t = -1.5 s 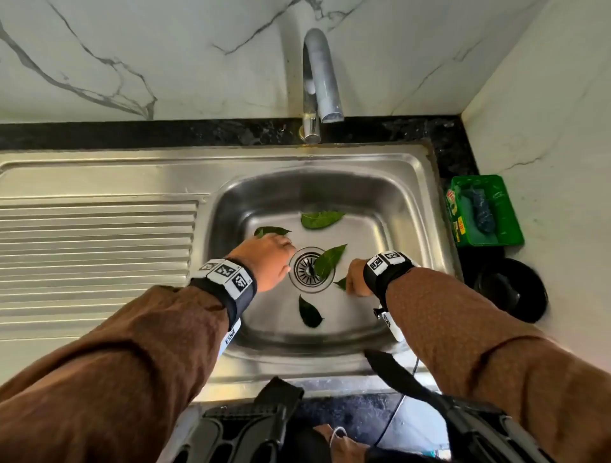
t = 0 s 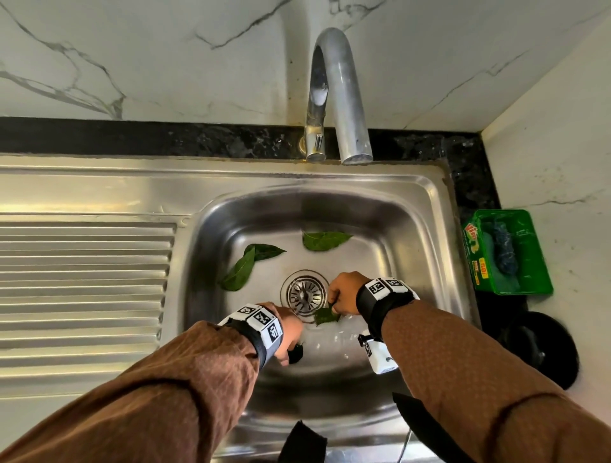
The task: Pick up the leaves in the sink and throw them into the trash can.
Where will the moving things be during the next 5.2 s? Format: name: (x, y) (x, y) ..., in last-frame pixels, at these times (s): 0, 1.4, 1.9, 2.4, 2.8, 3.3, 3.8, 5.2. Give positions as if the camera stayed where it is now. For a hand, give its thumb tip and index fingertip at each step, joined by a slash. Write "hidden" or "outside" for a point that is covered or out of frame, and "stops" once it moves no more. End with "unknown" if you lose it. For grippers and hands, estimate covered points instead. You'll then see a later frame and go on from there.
bunch of green leaves: (326, 315) (280, 285) (267, 286) (261, 302) (252, 303) (250, 296) (261, 286) (317, 323)
left hand: (286, 363)/(284, 344) (279, 284)/(268, 262) (267, 283)/(274, 269) (263, 269)/(268, 274) (247, 299)/(247, 291) (243, 299)/(255, 288) (252, 288)/(264, 277) (296, 286)/(270, 255)
right hand: (337, 311)/(330, 303) (323, 277)/(322, 258) (327, 271)/(325, 238) (296, 306)/(263, 295) (298, 273)/(277, 270) (279, 264)/(262, 253) (305, 254)/(295, 242) (335, 292)/(335, 240)

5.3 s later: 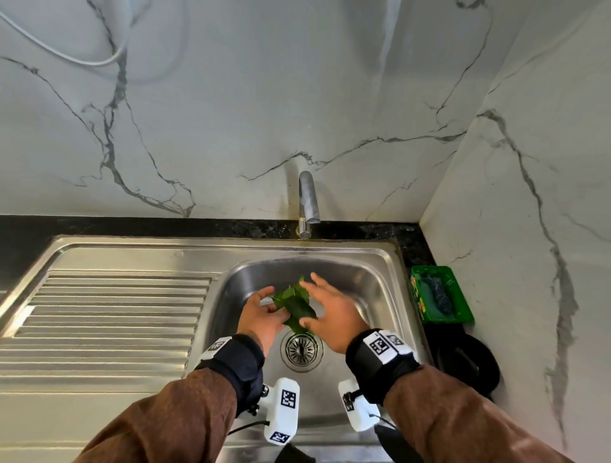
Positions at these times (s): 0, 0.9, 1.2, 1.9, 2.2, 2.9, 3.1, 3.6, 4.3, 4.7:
bunch of green leaves: (296, 306) (296, 316) (301, 325) (300, 324) (300, 320) (295, 319) (306, 322) (341, 388) outside outside
left hand: (289, 313)/(276, 291) (292, 316)/(286, 303) (291, 322)/(295, 311) (297, 321)/(294, 304) (298, 326)/(295, 314) (294, 329)/(291, 311) (295, 325)/(295, 314) (329, 387)/(341, 375) outside outside
right hand: (303, 322)/(300, 281) (299, 315)/(315, 287) (311, 318)/(301, 307) (304, 316)/(302, 303) (307, 319)/(301, 312) (300, 325)/(297, 315) (304, 325)/(300, 318) (343, 385)/(342, 378) outside outside

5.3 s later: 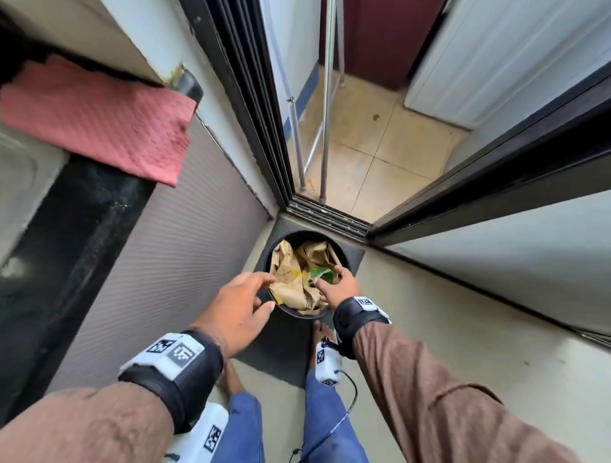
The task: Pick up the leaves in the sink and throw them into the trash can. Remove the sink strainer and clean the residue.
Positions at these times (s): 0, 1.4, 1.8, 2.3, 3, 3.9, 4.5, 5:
bunch of green leaves: (322, 276) (295, 277) (295, 277) hidden hidden hidden hidden hidden
left hand: (273, 301)/(279, 279) (185, 293)/(188, 231) outside outside outside outside outside outside
right hand: (311, 282)/(329, 271) (271, 289)/(305, 218) outside outside outside outside outside outside

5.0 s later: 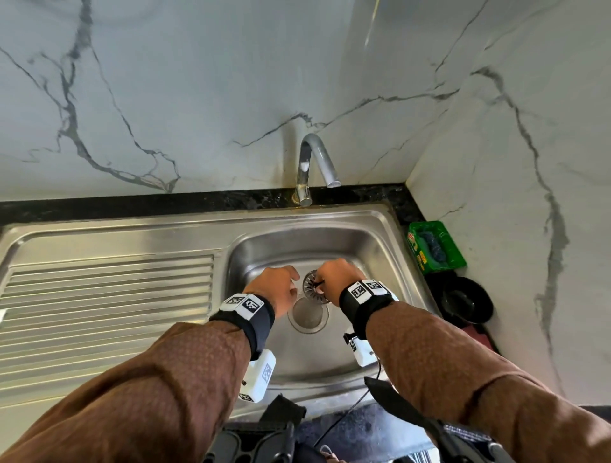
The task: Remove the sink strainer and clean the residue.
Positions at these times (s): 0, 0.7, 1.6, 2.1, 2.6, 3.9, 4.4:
round metal sink strainer: (315, 286) (317, 282) (316, 278) (314, 291) (317, 292) (205, 230) (195, 233)
left hand: (294, 287)/(299, 278) (298, 295)/(308, 271) (294, 298)/(297, 268) (297, 295)/(301, 268) (309, 294)/(314, 282) (196, 236)/(198, 231) (185, 240)/(179, 222)
right hand: (322, 290)/(320, 280) (329, 282)/(319, 279) (320, 280)/(319, 276) (319, 294)/(311, 284) (322, 292)/(314, 285) (299, 309)/(290, 305) (292, 307)/(281, 305)

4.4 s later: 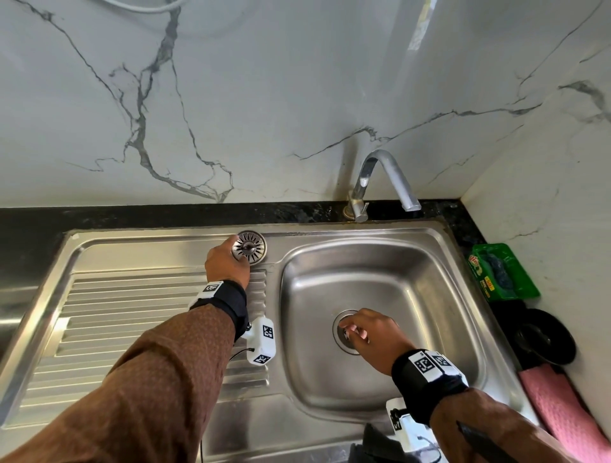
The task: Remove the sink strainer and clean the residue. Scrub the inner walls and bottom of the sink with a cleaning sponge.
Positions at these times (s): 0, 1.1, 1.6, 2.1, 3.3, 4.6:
dark blue scrub sponge: (499, 271) (499, 271) (499, 271) (489, 258) (426, 279) (295, 299)
left hand: (241, 254)/(234, 235) (312, 296)/(310, 280) (326, 295)/(325, 281) (344, 276)/(343, 264) (403, 268)/(401, 272) (270, 336)/(271, 283)
right hand: (353, 333)/(339, 328) (392, 342)/(388, 318) (409, 334)/(400, 316) (496, 265)/(494, 253) (437, 275)/(429, 269) (301, 299)/(297, 286)

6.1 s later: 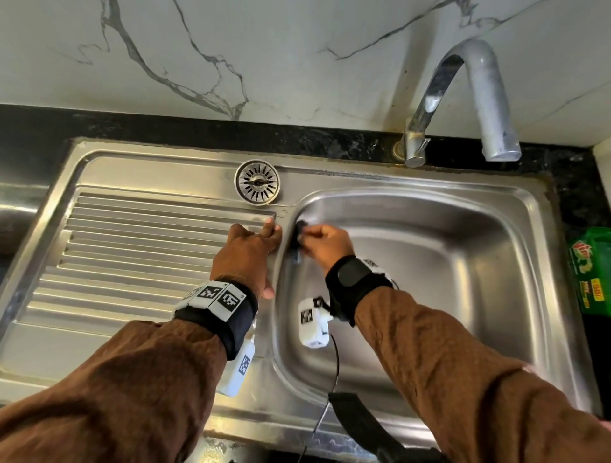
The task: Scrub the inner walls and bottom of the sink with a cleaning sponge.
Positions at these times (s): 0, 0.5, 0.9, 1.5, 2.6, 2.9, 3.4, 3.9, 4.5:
dark blue scrub sponge: (299, 237) (293, 245) (288, 272) (293, 256) (292, 249) (283, 289) (282, 338) (283, 324) (301, 383)
right hand: (295, 244)/(297, 238) (296, 264)/(285, 248) (293, 285)/(282, 268) (297, 264)/(288, 245) (284, 245)/(290, 241) (279, 272)/(287, 276) (281, 323)/(285, 316) (281, 309)/(288, 305) (292, 385)/(298, 373)

